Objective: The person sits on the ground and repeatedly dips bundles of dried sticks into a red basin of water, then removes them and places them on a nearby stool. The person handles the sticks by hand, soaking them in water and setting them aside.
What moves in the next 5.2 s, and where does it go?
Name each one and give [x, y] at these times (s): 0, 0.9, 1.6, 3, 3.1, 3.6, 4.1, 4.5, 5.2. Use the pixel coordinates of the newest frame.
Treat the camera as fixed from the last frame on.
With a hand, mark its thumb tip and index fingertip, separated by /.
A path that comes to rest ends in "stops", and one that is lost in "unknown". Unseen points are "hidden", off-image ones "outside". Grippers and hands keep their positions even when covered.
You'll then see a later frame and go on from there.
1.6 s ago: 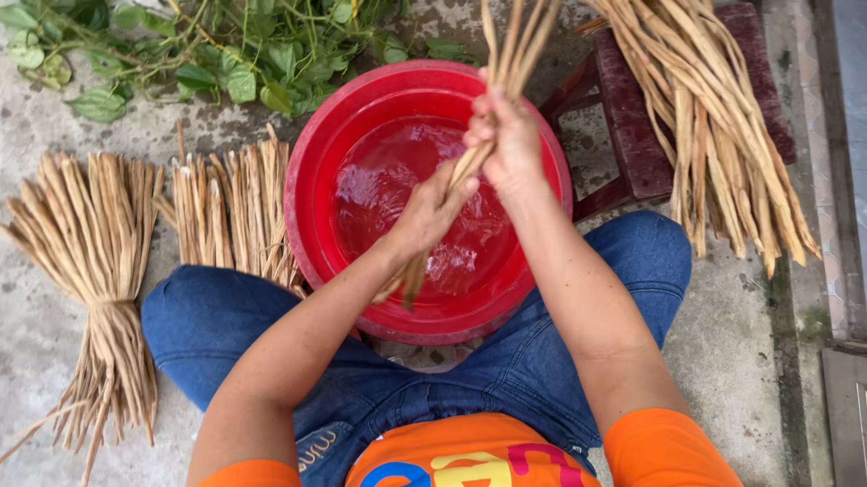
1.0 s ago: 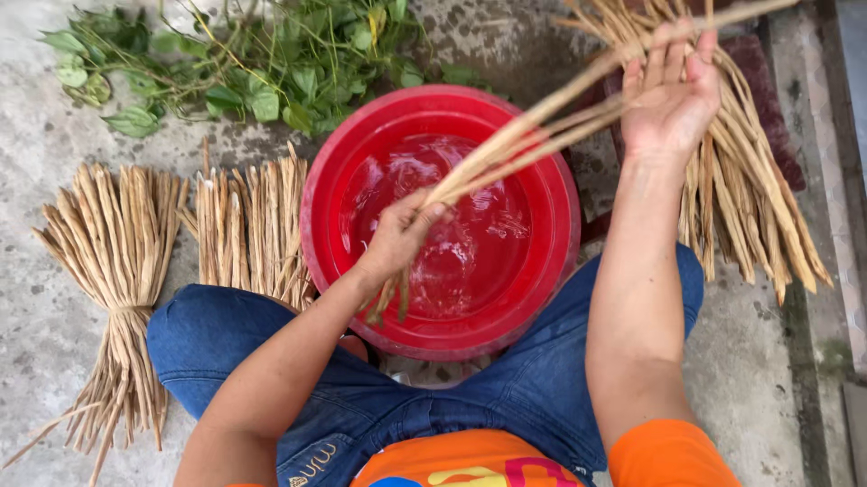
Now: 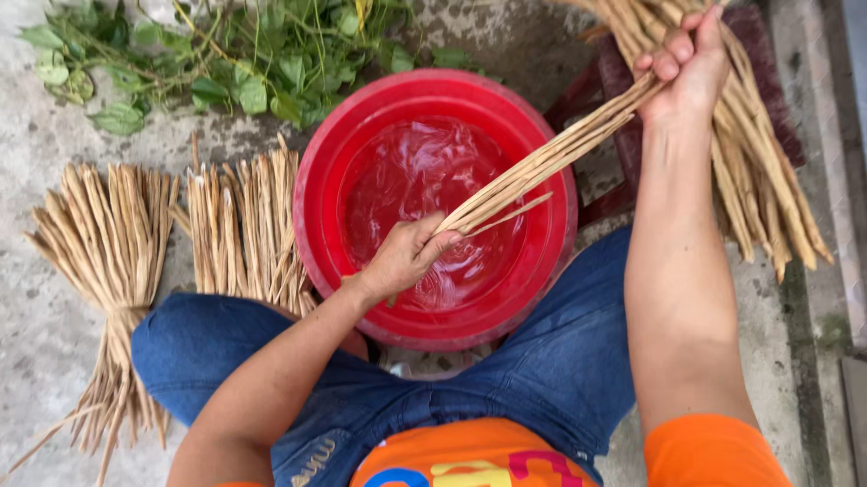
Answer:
small bunch of dried tan stalks: [555, 153] [435, 130] [472, 119] [460, 135] [481, 131] [479, 122] [369, 108] [377, 115] [494, 134]
left hand: [458, 231]/[452, 232] [437, 146]/[453, 149] [464, 178]/[470, 193] [460, 184]/[469, 181] [461, 195]/[473, 188] [461, 179]/[476, 181] [410, 136]/[406, 102] [422, 136]/[416, 105] [486, 222]/[487, 231]
right hand: outside/[695, 19] [468, 123]/[420, 131] [470, 103]/[463, 100] [437, 143]/[428, 143] [446, 131]/[437, 130] [460, 120]/[441, 110] [483, 137]/[443, 154] [483, 140]/[451, 150] [489, 102]/[466, 112]

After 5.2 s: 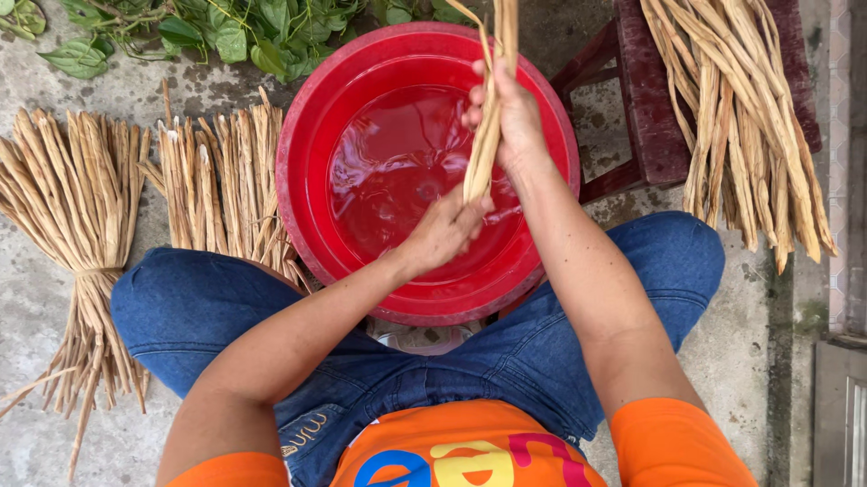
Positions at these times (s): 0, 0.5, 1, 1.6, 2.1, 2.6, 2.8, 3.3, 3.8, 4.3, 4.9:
small bunch of dried tan stalks: [496, 101] [416, 137] [453, 156] [440, 161] [427, 129] [441, 139] [428, 156] [428, 169] [417, 149] [437, 159] [420, 163]
left hand: [482, 197]/[483, 207] [435, 228]/[423, 203] [419, 196]/[409, 201] [437, 207]/[414, 220] [425, 83]/[429, 74] [452, 111]/[421, 99] [439, 171]/[441, 179] [415, 186]/[400, 198] [436, 143]/[443, 137] [465, 171]/[462, 159] [425, 188]/[430, 177]
right hand: [493, 65]/[467, 75] [427, 180]/[428, 174] [432, 200]/[426, 206] [422, 208]/[417, 209] [460, 163]/[430, 175] [432, 172]/[426, 172] [426, 187]/[419, 190] [435, 205]/[430, 205] [421, 175]/[422, 173] [456, 152]/[453, 147] [520, 127]/[512, 129]

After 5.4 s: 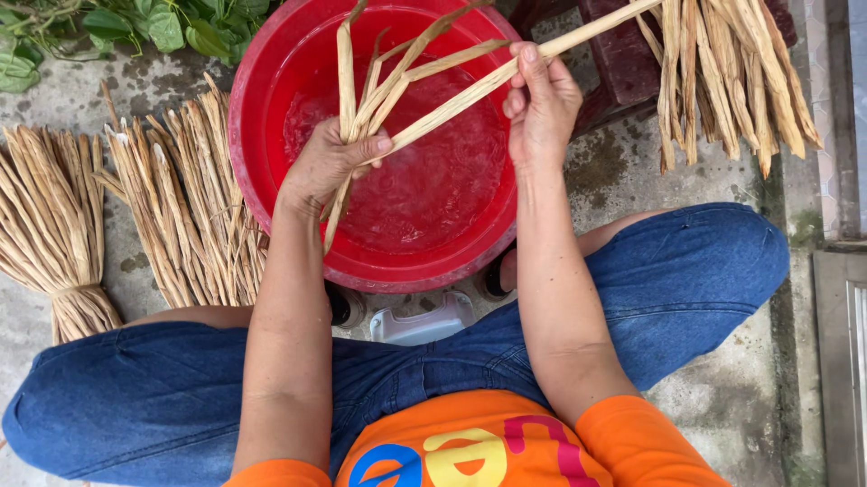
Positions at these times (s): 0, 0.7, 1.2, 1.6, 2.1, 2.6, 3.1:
small bunch of dried tan stalks: [373, 115] [391, 115] [393, 113] [397, 120] [401, 119] [399, 117] [418, 121]
left hand: [386, 139]/[383, 137] [406, 135]/[403, 126] [409, 112]/[412, 107] [411, 136]/[411, 124] [408, 136]/[412, 129] [406, 136]/[409, 130] [418, 132]/[425, 127]
right hand: [512, 59]/[500, 60] [449, 96]/[445, 101] [432, 100]/[430, 97] [448, 88]/[442, 89] [448, 83]/[444, 82] [459, 77]/[451, 78] [447, 85]/[460, 72]

